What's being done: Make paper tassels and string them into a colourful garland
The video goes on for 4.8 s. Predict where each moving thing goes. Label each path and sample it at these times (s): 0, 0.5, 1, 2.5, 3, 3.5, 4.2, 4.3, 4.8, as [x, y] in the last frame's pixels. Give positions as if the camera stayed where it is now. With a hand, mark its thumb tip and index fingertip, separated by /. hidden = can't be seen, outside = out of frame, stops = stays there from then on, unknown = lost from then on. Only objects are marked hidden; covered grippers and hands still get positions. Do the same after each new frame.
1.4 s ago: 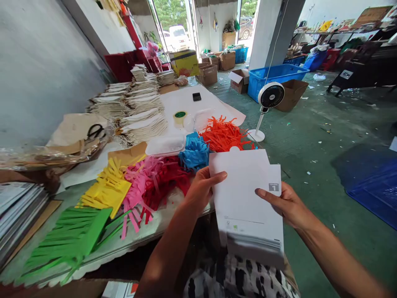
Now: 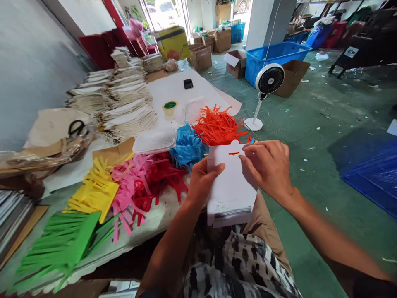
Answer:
white printed garland packaging box: [231, 185] [227, 184] [215, 184] [231, 190] [229, 187] [232, 194] [237, 184] [236, 183] [243, 204]
left hand: [226, 165]/[224, 160] [216, 160]/[212, 154] [202, 160]/[198, 154] [233, 164]/[228, 158] [237, 165]/[232, 160] [230, 164]/[227, 157] [227, 167]/[223, 158] [229, 170]/[226, 159] [237, 180]/[227, 160]
right hand: [243, 157]/[244, 151] [259, 146]/[259, 147] [259, 178]/[259, 179] [247, 169]/[245, 167] [246, 173]/[245, 168] [248, 162]/[244, 164] [251, 163]/[255, 145] [246, 165]/[246, 151] [235, 164]/[239, 163]

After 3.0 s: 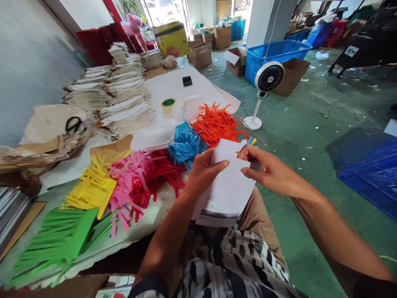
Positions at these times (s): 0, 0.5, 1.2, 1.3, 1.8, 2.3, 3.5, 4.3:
white printed garland packaging box: [225, 184] [229, 191] [234, 181] [232, 180] [239, 201] [224, 212] [214, 205] [217, 205]
left hand: [234, 162]/[229, 158] [227, 161]/[224, 155] [224, 164]/[220, 155] [226, 167]/[224, 156] [234, 177]/[224, 157] [215, 179]/[207, 165] [185, 183]/[188, 180] [184, 187]/[188, 186]
right hand: [243, 170]/[242, 165] [245, 159]/[240, 161] [247, 161]/[252, 142] [243, 162]/[243, 148] [232, 162]/[236, 160] [213, 164]/[220, 168] [227, 171]/[217, 166] [229, 180]/[221, 177]

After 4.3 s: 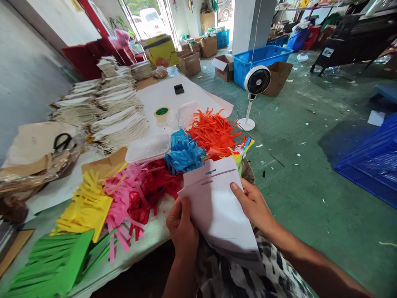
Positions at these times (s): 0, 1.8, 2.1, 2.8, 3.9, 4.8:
white printed garland packaging box: [221, 212] [235, 213] [229, 211] [236, 209] [242, 223] [241, 238]
right hand: [232, 185]/[222, 182] [250, 185]/[250, 186] [249, 188]/[253, 173] [258, 187]/[260, 188] [257, 187]/[254, 180] [254, 195]/[249, 199]

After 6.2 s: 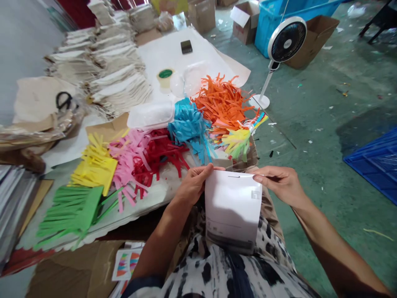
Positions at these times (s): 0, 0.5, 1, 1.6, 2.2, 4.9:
glossy tan sticker sheet: [109, 128] [109, 128] [109, 128] [109, 128] [109, 128] [191, 117]
left hand: [216, 165]/[224, 170] [227, 166]/[223, 185] [244, 197]/[237, 176] [242, 199]/[238, 178] [243, 194]/[239, 180] unknown
right hand: [253, 178]/[250, 176] [245, 184]/[244, 179] [246, 182]/[241, 177] [245, 181]/[239, 175] [244, 183]/[252, 186] [183, 101]/[194, 100]

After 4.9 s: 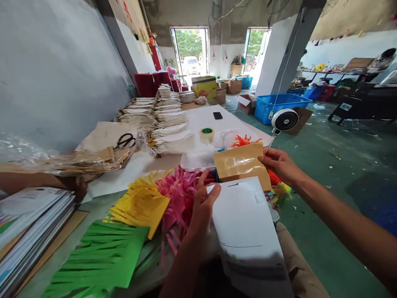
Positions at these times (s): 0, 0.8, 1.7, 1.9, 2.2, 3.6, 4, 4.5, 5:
white printed garland packaging box: hidden [263, 227] [273, 228] [274, 228] [278, 229] [294, 233] [290, 230] [292, 232] [297, 231]
glossy tan sticker sheet: [242, 166] [267, 169] [273, 171] [275, 172] [281, 172] [311, 172] [314, 171] [312, 171] [313, 174]
right hand: [257, 158]/[258, 156] [259, 168]/[254, 169] [267, 176]/[266, 175] [271, 177]/[271, 179] [276, 177]/[278, 182] [296, 166]/[299, 178] [307, 158]/[290, 167] [312, 171]/[306, 173] [311, 178]/[300, 176]

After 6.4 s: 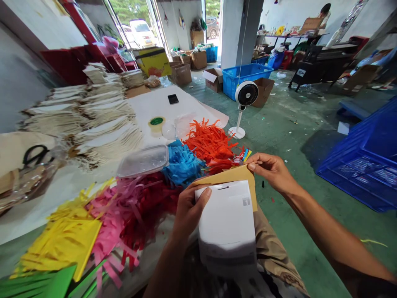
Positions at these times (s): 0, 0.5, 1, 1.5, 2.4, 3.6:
white printed garland packaging box: [227, 229] [227, 234] [228, 240] [229, 240] [238, 234] [255, 229]
glossy tan sticker sheet: [228, 176] [233, 183] [236, 177] [236, 177] [240, 175] [252, 175]
left hand: [211, 188]/[217, 186] [217, 195]/[224, 191] [223, 198]/[231, 196] [221, 195]/[227, 195] [223, 187]/[226, 185] [239, 184]/[244, 183]
right hand: [248, 166]/[244, 166] [244, 177]/[244, 176] [250, 161]/[249, 162] [248, 165]/[247, 166] [262, 156]/[249, 162] [271, 172]/[266, 171]

